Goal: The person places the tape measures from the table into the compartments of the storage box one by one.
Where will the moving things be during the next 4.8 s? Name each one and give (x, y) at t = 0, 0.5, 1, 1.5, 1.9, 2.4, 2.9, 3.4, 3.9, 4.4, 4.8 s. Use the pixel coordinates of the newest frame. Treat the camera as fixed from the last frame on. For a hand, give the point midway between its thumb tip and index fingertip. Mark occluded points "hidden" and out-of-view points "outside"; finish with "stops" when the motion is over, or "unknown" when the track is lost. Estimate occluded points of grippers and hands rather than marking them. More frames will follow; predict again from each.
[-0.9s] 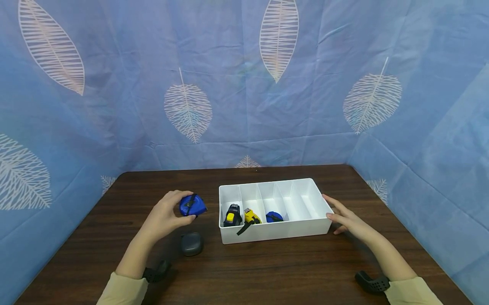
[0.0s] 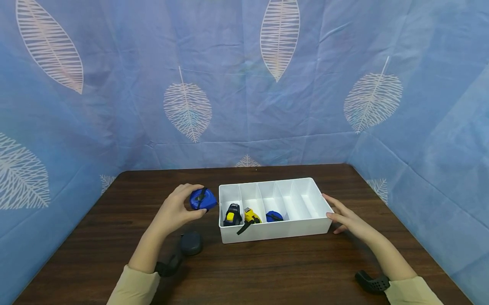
blue tape measure: (202, 199) (209, 196) (215, 196) (224, 197) (230, 195) (244, 189) (253, 189) (264, 190) (273, 191) (281, 191) (287, 194)
left hand: (211, 199) (217, 196) (223, 196) (233, 196) (238, 195) (250, 189) (260, 188) (271, 189) (280, 189) (288, 190) (295, 193)

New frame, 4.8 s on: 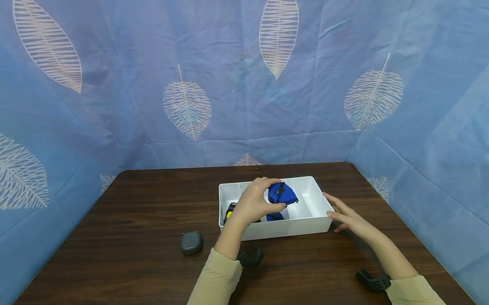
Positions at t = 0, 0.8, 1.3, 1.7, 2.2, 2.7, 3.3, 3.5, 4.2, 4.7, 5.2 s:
blue tape measure: (282, 194) (287, 201) (291, 204) (292, 206) (294, 207) (294, 207) (294, 209) stops
left hand: (290, 193) (295, 201) (298, 204) (300, 205) (301, 206) (302, 208) (303, 209) (304, 211) (304, 213) (304, 212) (304, 209)

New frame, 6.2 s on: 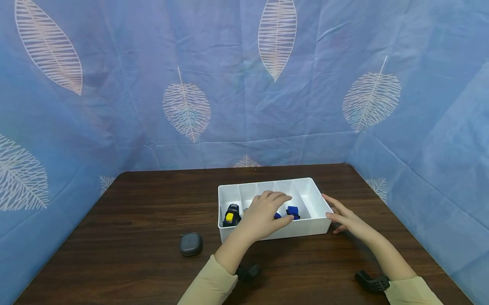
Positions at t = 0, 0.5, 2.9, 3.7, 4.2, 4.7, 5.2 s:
left hand: (298, 208) (294, 206) (234, 220) (214, 222) (210, 227) (208, 231) (205, 236)

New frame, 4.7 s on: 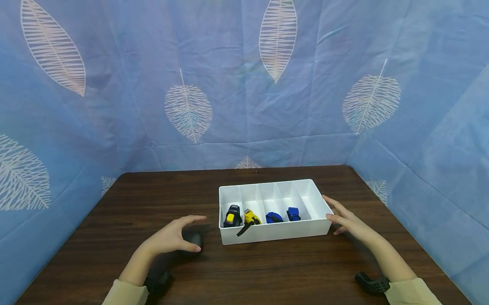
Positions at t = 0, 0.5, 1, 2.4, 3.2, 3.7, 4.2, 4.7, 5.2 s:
dark gray tape measure: (192, 241) (192, 241) (192, 241) (191, 244) (191, 243) (191, 239) (190, 235) (189, 232) (189, 229)
left hand: (209, 232) (206, 236) (203, 241) (202, 242) (201, 242) (201, 239) (201, 234) (201, 232) (200, 228)

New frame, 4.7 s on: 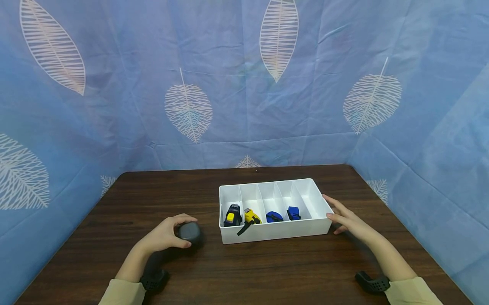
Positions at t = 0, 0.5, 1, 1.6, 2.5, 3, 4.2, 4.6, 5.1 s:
dark gray tape measure: (189, 231) (189, 229) (188, 226) (189, 223) (194, 219) (197, 218) (207, 213) (212, 211) (216, 207)
left hand: (201, 231) (200, 228) (200, 226) (202, 223) (207, 220) (209, 219) (218, 213) (222, 212) (228, 208)

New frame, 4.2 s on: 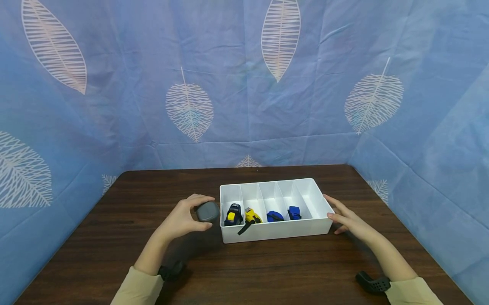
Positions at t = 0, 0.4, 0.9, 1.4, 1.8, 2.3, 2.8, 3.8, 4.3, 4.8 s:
dark gray tape measure: (208, 212) (212, 210) (217, 206) (226, 205) (233, 205) (240, 203) (249, 203) (266, 202) (275, 203) (280, 202)
left hand: (219, 213) (223, 211) (229, 207) (237, 206) (243, 205) (251, 203) (260, 202) (278, 203) (286, 203) (292, 202)

